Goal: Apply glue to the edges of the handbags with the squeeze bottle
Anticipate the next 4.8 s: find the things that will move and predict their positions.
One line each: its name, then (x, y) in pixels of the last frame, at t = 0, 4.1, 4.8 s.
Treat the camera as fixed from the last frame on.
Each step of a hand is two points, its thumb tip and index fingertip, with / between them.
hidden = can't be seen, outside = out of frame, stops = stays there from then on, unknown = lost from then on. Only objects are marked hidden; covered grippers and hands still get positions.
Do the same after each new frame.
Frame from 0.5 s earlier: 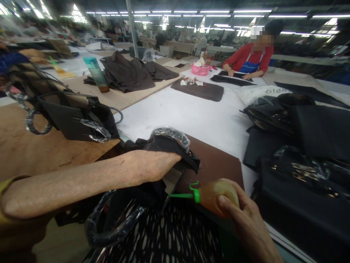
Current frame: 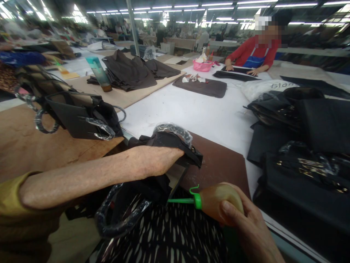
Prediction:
glue squeeze bottle with green nozzle: (220, 202) hidden outside

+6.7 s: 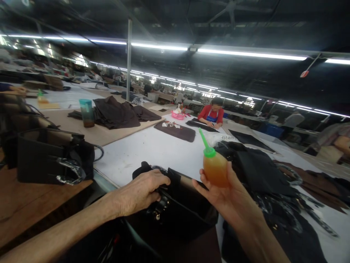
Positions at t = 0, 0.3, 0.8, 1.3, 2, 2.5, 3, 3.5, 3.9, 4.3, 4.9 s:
glue squeeze bottle with green nozzle: (215, 169) (213, 166) (213, 164) (215, 166) (214, 169) (219, 169) (227, 178) (235, 206) (227, 204) (225, 207) (223, 212)
black handbag with plastic-wrapped handles: (178, 205) (174, 204) (177, 204) (180, 203) (181, 203) (182, 198) (177, 194) (130, 223) (128, 225) stops
left hand: (154, 195)/(170, 190) (159, 182)/(160, 174) (186, 189)/(188, 192) (173, 189)/(179, 174) (183, 180)/(169, 173) (174, 175)/(177, 174) (184, 160)/(184, 159) (167, 187)/(168, 186) (166, 192)/(166, 191) stops
right hand: (227, 162)/(213, 160) (224, 160)/(209, 158) (224, 158)/(213, 156) (225, 160)/(215, 158) (224, 162)/(214, 160) (230, 162)/(220, 160) (236, 170)/(221, 170) (235, 208)/(239, 191) (227, 207)/(233, 192) (225, 209)/(231, 193) (227, 218)/(232, 201)

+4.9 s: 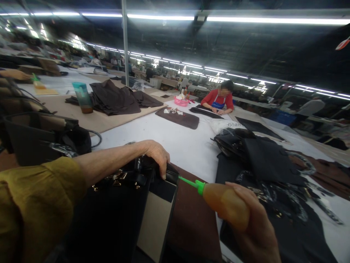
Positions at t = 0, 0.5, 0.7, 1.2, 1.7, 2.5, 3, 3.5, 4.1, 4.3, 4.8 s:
glue squeeze bottle with green nozzle: (225, 203) (230, 196) (227, 193) (225, 194) (223, 202) (216, 222) (213, 200) (202, 194) (198, 196) (198, 200) (195, 205)
black handbag with plastic-wrapped handles: (125, 212) (131, 204) (131, 205) (135, 204) (137, 206) (137, 204) (150, 173) (148, 176) (146, 180) (142, 186) (129, 202)
left hand: (165, 181)/(164, 180) (167, 175)/(168, 175) (167, 175)/(168, 175) (168, 175)/(170, 175) (167, 175)/(169, 175) (166, 174)/(168, 173) (172, 153)/(174, 153) unknown
right hand: (230, 210)/(237, 192) (228, 201)/(237, 184) (227, 197)/(234, 181) (226, 197)/(231, 181) (222, 205)/(227, 188) (215, 229)/(219, 205) (212, 203)/(218, 187) (203, 197)/(209, 184) (198, 199)/(202, 187) (199, 200)/(202, 190) (196, 205)/(199, 194)

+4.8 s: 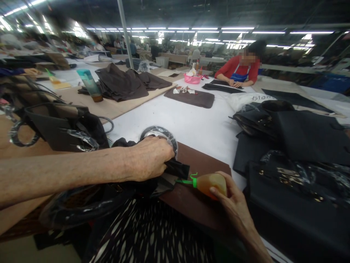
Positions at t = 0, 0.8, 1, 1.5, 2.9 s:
glue squeeze bottle with green nozzle: (210, 185) (209, 191) (210, 193) (209, 195) (209, 227)
black handbag with plastic-wrapped handles: (139, 183) (136, 206) (135, 208) (134, 212) (127, 215)
left hand: (160, 164)/(161, 167) (154, 179)/(159, 183) (155, 180)/(160, 184) (154, 182)/(159, 185) (154, 183)/(158, 187)
right hand: (212, 185)/(215, 175) (210, 190)/(215, 181) (212, 190)/(214, 183) (210, 190)/(211, 186) (211, 221)/(209, 205)

